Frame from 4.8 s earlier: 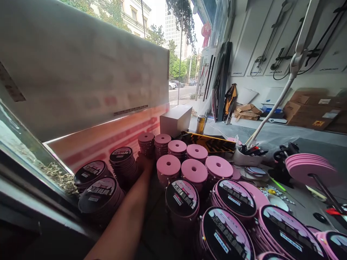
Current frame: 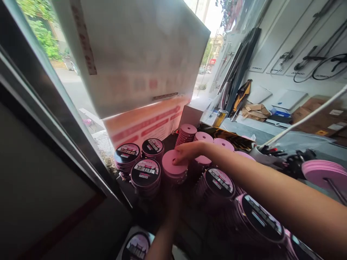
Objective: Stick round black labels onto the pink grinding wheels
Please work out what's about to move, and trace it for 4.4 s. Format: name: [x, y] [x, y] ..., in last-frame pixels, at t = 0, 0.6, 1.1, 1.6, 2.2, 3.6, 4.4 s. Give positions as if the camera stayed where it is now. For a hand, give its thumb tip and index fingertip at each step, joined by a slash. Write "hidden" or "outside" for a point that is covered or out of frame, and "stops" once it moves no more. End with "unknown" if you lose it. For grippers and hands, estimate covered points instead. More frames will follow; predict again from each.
stack of plain pink wheels: [175, 168] [201, 212] outside outside outside stops
sheet of round black labels: [144, 246] [144, 246] [144, 246] [144, 246] [144, 246] outside outside
pink grinding wheel: [175, 161] [200, 201] [254, 254] [266, 250] [271, 251] stops
left hand: [179, 177]/[173, 171] [206, 236]/[190, 207] outside/[223, 233] outside/[217, 258] outside outside outside
right hand: [173, 165]/[176, 158] [200, 209]/[198, 179] [254, 256]/[239, 211] outside outside outside outside

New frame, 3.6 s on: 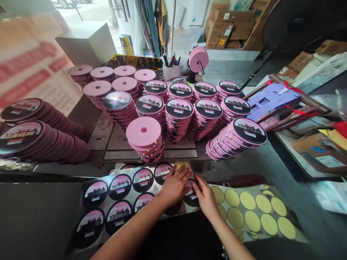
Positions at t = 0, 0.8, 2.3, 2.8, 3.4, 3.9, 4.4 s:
sheet of round black labels: [133, 202] [131, 207] [123, 213] stops
pink grinding wheel: [144, 131] [144, 131] [164, 187] [167, 195] stops
round black label: [191, 195] [190, 197] [179, 196] [164, 197] [167, 195] stops
left hand: [191, 188]/[193, 174] [190, 191]/[191, 179] [159, 225]/[150, 159] [157, 208]/[157, 175] [160, 220]/[159, 178] [164, 213]/[159, 177] [164, 212]/[159, 177]
right hand: [194, 183]/[193, 175] [196, 185]/[193, 187] [189, 162]/[191, 156] [177, 190]/[180, 186] [177, 187]/[181, 184] stops

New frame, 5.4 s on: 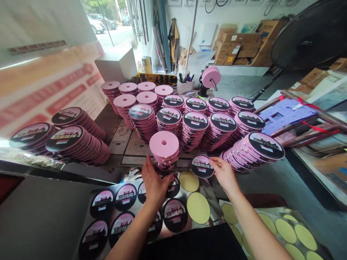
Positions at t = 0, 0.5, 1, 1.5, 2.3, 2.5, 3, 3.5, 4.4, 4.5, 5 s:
sheet of round black labels: [144, 213] [144, 213] [143, 212] [162, 209] stops
pink grinding wheel: [164, 143] [163, 144] [165, 143] [165, 143] [165, 143] [165, 143] [164, 146] [161, 167] [168, 178] stops
round black label: [172, 186] [172, 186] [172, 186] [172, 186] [193, 186] [193, 189] [186, 153] [158, 171] [164, 180] stops
left hand: [169, 172]/[149, 156] [167, 168]/[154, 153] [169, 188]/[175, 181] [187, 196]/[191, 180] [190, 193]/[192, 176] [180, 187]/[187, 179] [173, 160]/[143, 138] [163, 193]/[146, 146] [165, 203]/[155, 163] [166, 202]/[155, 163] [164, 198]/[155, 163]
right hand: [209, 159]/[208, 161] [209, 178]/[207, 172] [193, 204]/[198, 182] [200, 182]/[198, 177] [201, 184]/[197, 184] [205, 200]/[201, 202] [202, 148]/[205, 142] [172, 156]/[175, 151] [175, 171]/[178, 167] stops

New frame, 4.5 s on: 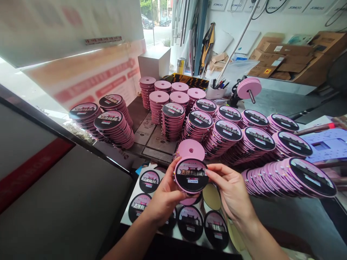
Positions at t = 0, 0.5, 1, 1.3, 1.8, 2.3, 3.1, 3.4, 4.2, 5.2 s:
pink grinding wheel: [191, 176] [191, 175] [191, 176] [191, 177] [202, 185] [222, 170] stops
round black label: [191, 176] [191, 175] [191, 176] [191, 176] [203, 184] [223, 169] stops
pink grinding wheel: [188, 199] [188, 199] [188, 199] [188, 199] [188, 191] [188, 187] [185, 186] [185, 186] [186, 183] [196, 197]
round black label: [216, 230] [216, 230] [216, 230] [216, 230] [216, 230] [216, 230] [222, 223] [220, 225] [231, 248] [207, 193]
left hand: [192, 196]/[181, 158] [191, 192]/[182, 158] [191, 192]/[181, 159] [192, 190]/[182, 159] [195, 183]/[191, 167] [190, 193]/[199, 187] [220, 216]/[225, 207] [222, 218]/[225, 206] [181, 190]/[187, 180] [193, 195]/[192, 179]
right hand: [205, 171]/[207, 168] [205, 172]/[207, 169] [205, 173]/[206, 170] [204, 172]/[204, 171] [219, 178]/[217, 174] [235, 168]/[235, 168] [228, 218]/[223, 211] [226, 222]/[221, 214] outside [217, 191]/[217, 190]

